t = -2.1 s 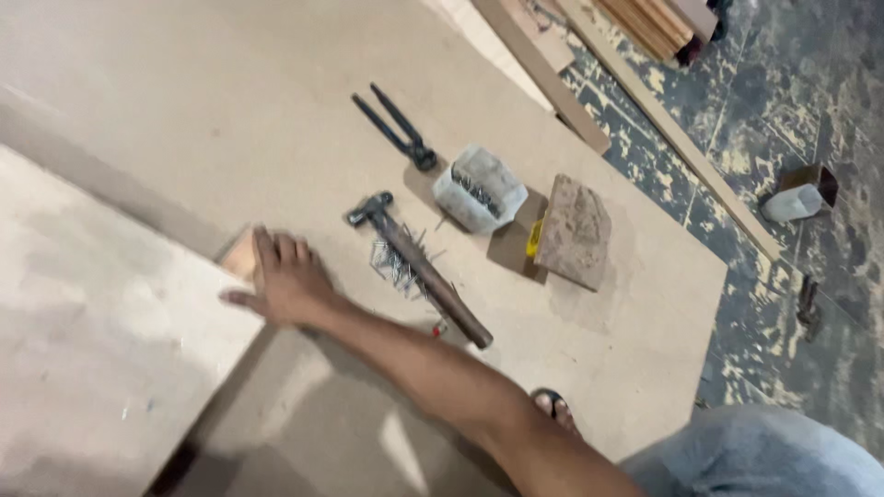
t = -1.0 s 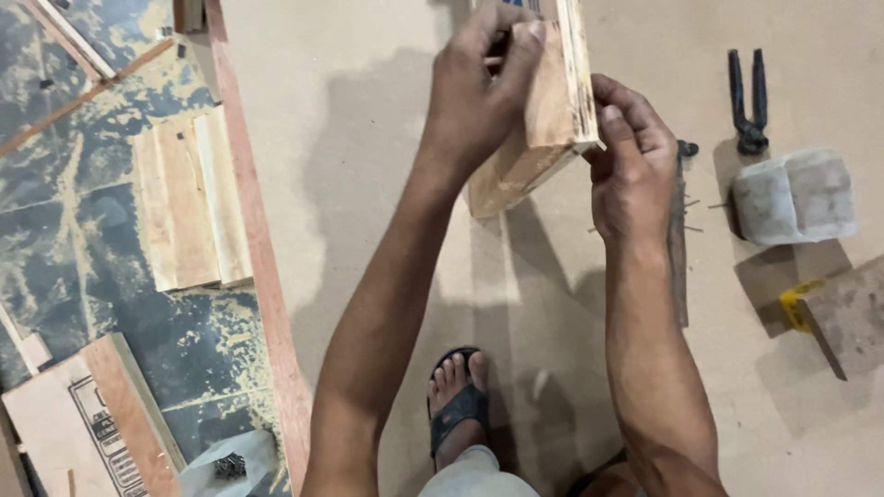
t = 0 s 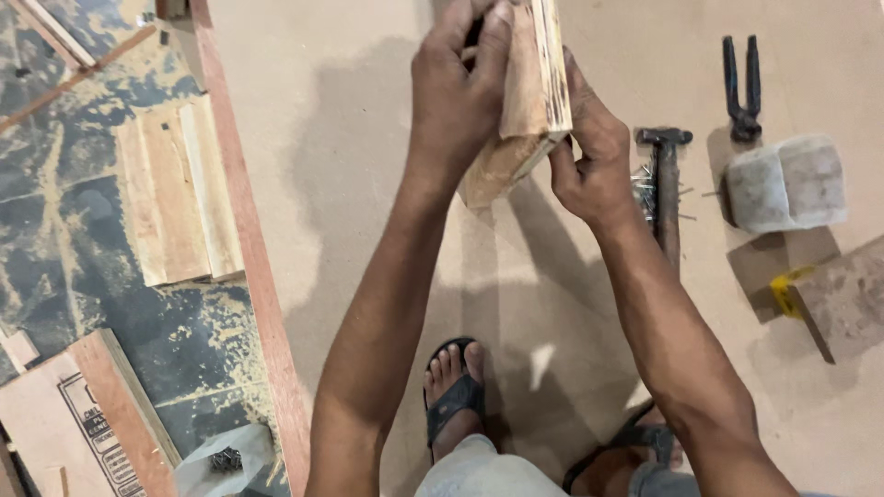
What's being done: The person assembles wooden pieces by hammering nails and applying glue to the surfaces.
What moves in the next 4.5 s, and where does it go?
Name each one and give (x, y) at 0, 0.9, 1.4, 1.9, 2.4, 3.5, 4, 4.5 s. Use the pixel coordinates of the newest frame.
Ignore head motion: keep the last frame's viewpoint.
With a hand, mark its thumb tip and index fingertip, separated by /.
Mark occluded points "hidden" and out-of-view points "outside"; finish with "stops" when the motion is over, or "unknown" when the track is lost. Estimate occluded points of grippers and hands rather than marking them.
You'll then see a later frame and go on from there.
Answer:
plywood panel with nailed end blocks: (539, 83) (518, 37) (520, 21) (394, 107) (322, 357) (295, 496) (153, 399) (153, 399)
left hand: (503, 12)/(516, 3) outside (595, 146)/(496, 63) (361, 292)/(273, 259) outside outside outside (334, 357)/(344, 345)
right hand: (561, 118)/(559, 55) (535, 82)/(561, 42) (521, 93)/(517, 75) (419, 163)/(396, 179) (335, 197)/(298, 200) (273, 365)/(294, 376) (356, 330)/(362, 329) (364, 271)/(353, 271)

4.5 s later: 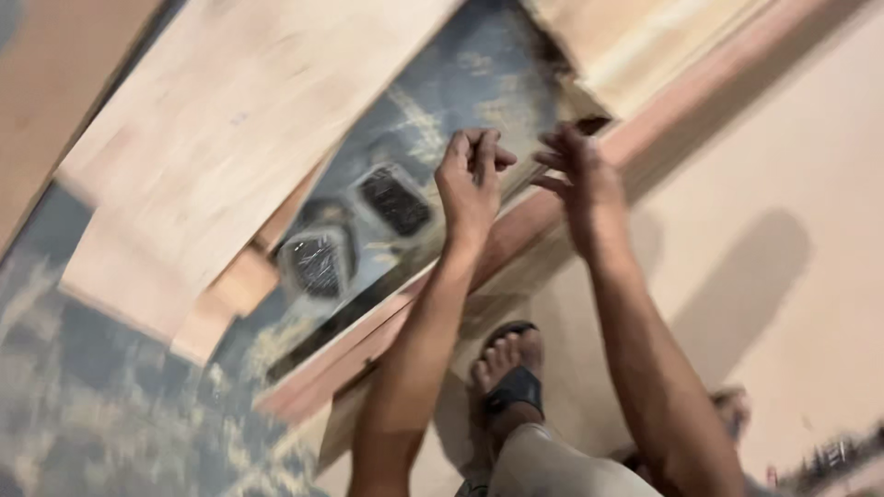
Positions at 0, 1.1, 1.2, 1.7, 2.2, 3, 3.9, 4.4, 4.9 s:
plain plywood panel: hidden hidden hidden outside outside outside outside (764, 204) (636, 197)
left hand: (489, 134)/(497, 140) (750, 76)/(749, 81) (764, 65)/(761, 73) outside outside outside (864, 153)/outside (718, 409)/(743, 374) (464, 233)/(454, 250)
right hand: (592, 141)/(562, 125) (769, 127)/(807, 128) (776, 116)/(813, 121) (737, 135)/(778, 141) (685, 179)/(713, 185) (680, 185)/(711, 188) (740, 166)/(686, 156) (725, 279)/(709, 264) (686, 318)/(661, 294)

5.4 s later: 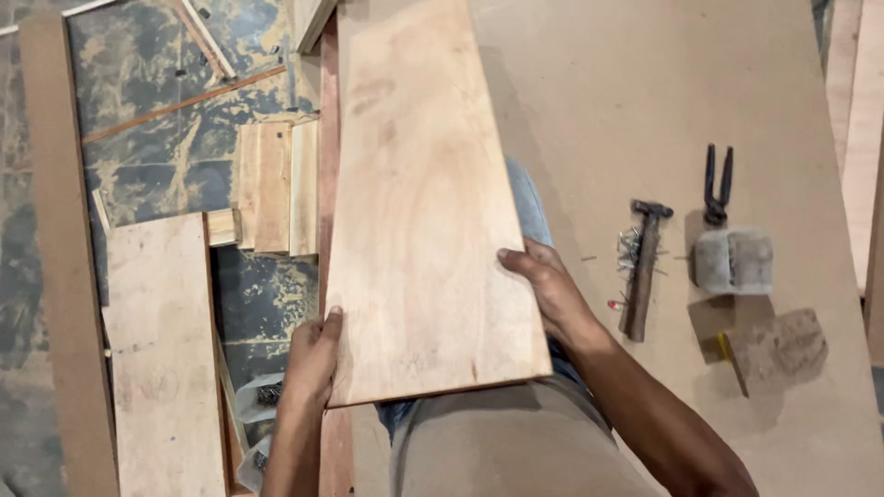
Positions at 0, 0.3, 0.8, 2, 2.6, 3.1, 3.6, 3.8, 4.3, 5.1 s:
plain plywood panel: (421, 200) (502, 189) (486, 68) (459, 96) stops
short wooden plank with orange edge: (274, 186) (274, 186) (274, 186) (274, 186) (274, 186) (274, 186) (274, 186) (274, 186) (229, 119) (162, 168)
left hand: (336, 310)/(354, 323) (386, 272)/(396, 262) (405, 111)/(411, 128) (371, 188)/(372, 192) (247, 206)/(260, 213) (154, 266)/(180, 263) (219, 206)/(223, 209) (241, 176)/(248, 189) (229, 144)/(215, 107) (121, 170)/(86, 161)
right hand: (504, 261)/(485, 247) (602, 251)/(584, 251) (569, 109)/(561, 113) (408, 171)/(403, 172) (302, 117)/(297, 104) (319, 124)/(312, 105) (327, 127)/(320, 111) (328, 130)/(323, 114) (322, 133)/(318, 119) (311, 141)/(317, 128)

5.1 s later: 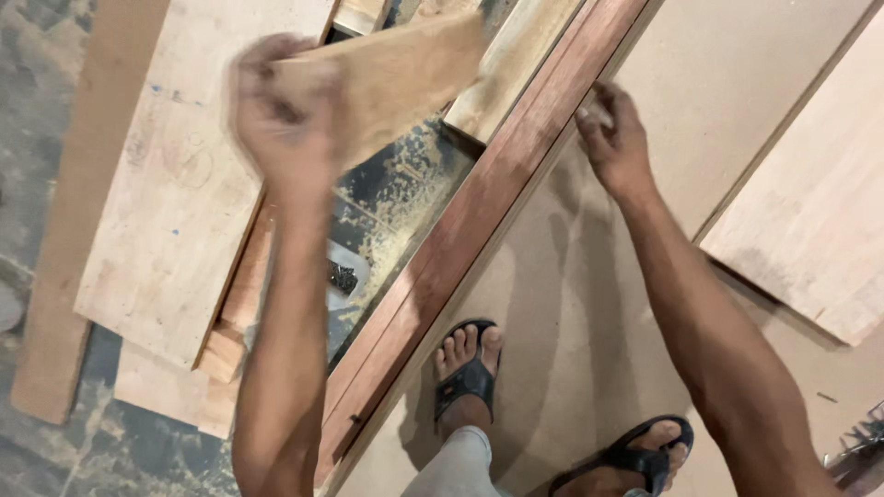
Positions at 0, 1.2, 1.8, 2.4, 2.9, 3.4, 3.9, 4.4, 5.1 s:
short wooden plank with orange edge: (387, 83) (764, 253) (837, 336) (820, 299) (830, 267) (678, 280) (695, 274) stops
short wooden plank with knot: (746, 95) (746, 95) (746, 95) (746, 95) (746, 95) (746, 95) (746, 95) (746, 95) outside
left hand: (331, 58)/(289, 27) (687, 57)/(719, 69) (790, 365)/(803, 331) (726, 378)/(786, 319) (776, 315)/(747, 308) (578, 206)/(582, 198) (612, 210)/(598, 173) (516, 161)/(512, 144) (441, 104)/(403, 51)
right hand: (585, 115)/(600, 86) (864, 357)/(845, 331) (778, 340)/(737, 305) (757, 309)/(722, 276) (826, 313)/(759, 268) (803, 354)/(804, 345) (785, 306)/(821, 309) (588, 125)/(620, 91) (602, 97)/(640, 57)

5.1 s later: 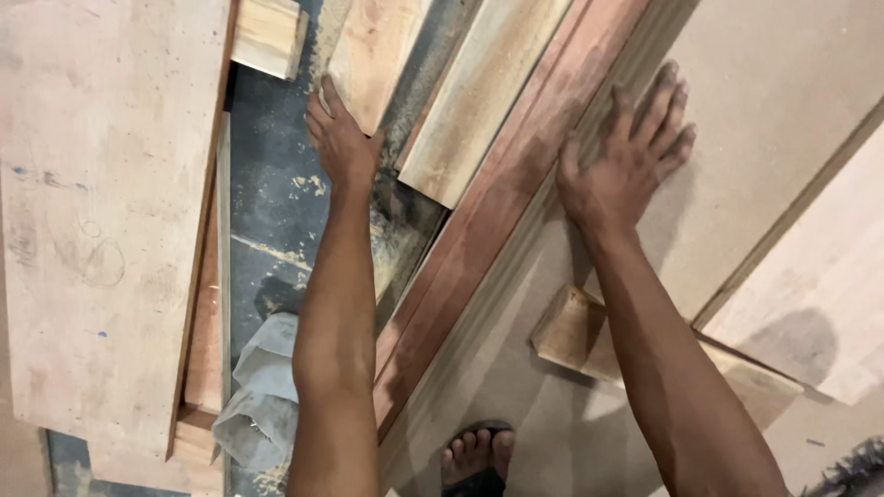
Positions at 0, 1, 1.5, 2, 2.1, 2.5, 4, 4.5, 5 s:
short wooden plank with knot: (376, 58) (323, 381) (368, 306) (349, 298) (356, 321) (308, 302) (629, 376) (555, 439) (591, 417)
left hand: (382, 134)/(324, 77) (289, 324)/(369, 296) (364, 347)/(408, 338) (319, 244)/(365, 221) (327, 229)/(347, 211) (354, 257)/(372, 227) (555, 335)/(557, 298) (510, 425)/(517, 413) (553, 414)/(573, 430)
right hand: (572, 141)/(618, 90) (610, 163)/(656, 108) (387, 320)/(393, 285) (403, 344)/(408, 289) (400, 358)/(390, 305) (482, 305)/(501, 249) (707, 434)/(801, 390) (850, 412)/(841, 394) (817, 398)/(820, 380)

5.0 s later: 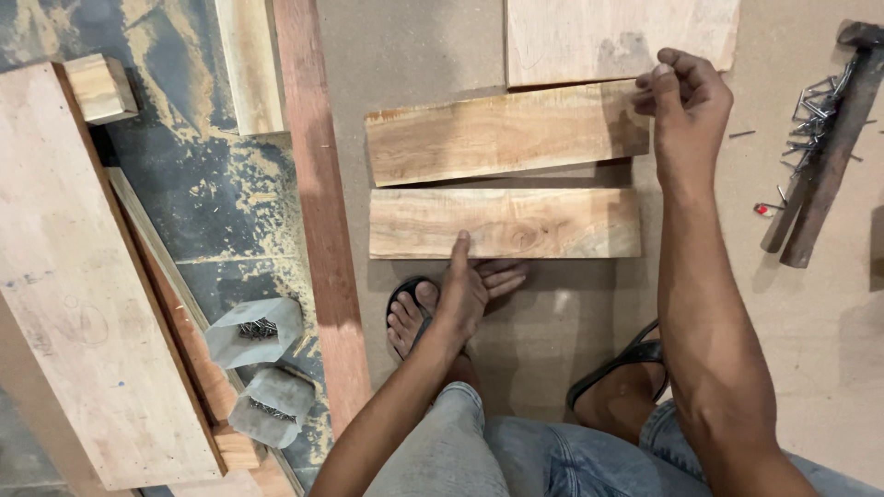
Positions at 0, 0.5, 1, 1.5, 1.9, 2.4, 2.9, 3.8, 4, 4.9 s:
plain plywood panel: (619, 37) (619, 37) (627, 40) (681, 14) outside outside outside (622, 37) (627, 29) (627, 48)
short wooden plank with orange edge: (507, 133) (507, 133) (507, 133) (507, 133) (511, 117) outside hidden hidden hidden hidden
short wooden plank with knot: (504, 224) (513, 223) (513, 223) (513, 223) (513, 223) (513, 223) (513, 223) (526, 169) (570, 106) (685, 118)
left hand: (468, 239)/(508, 249) (457, 170)/(468, 163) (568, 55)/(520, 26) outside (495, 167)/(506, 90) outside outside (498, 7)/(518, 9) (508, 4)/outside (526, 53)/outside
right hand: (657, 67)/(659, 52) (551, 133)/(600, 58) (709, 60)/(768, 31) (747, 25)/(712, 7) (797, 48)/(810, 18) (752, 30)/(753, 18) (689, 38)/(684, 40) (535, 216)/(538, 139) (572, 149)/(594, 75) (601, 187)/(598, 176)

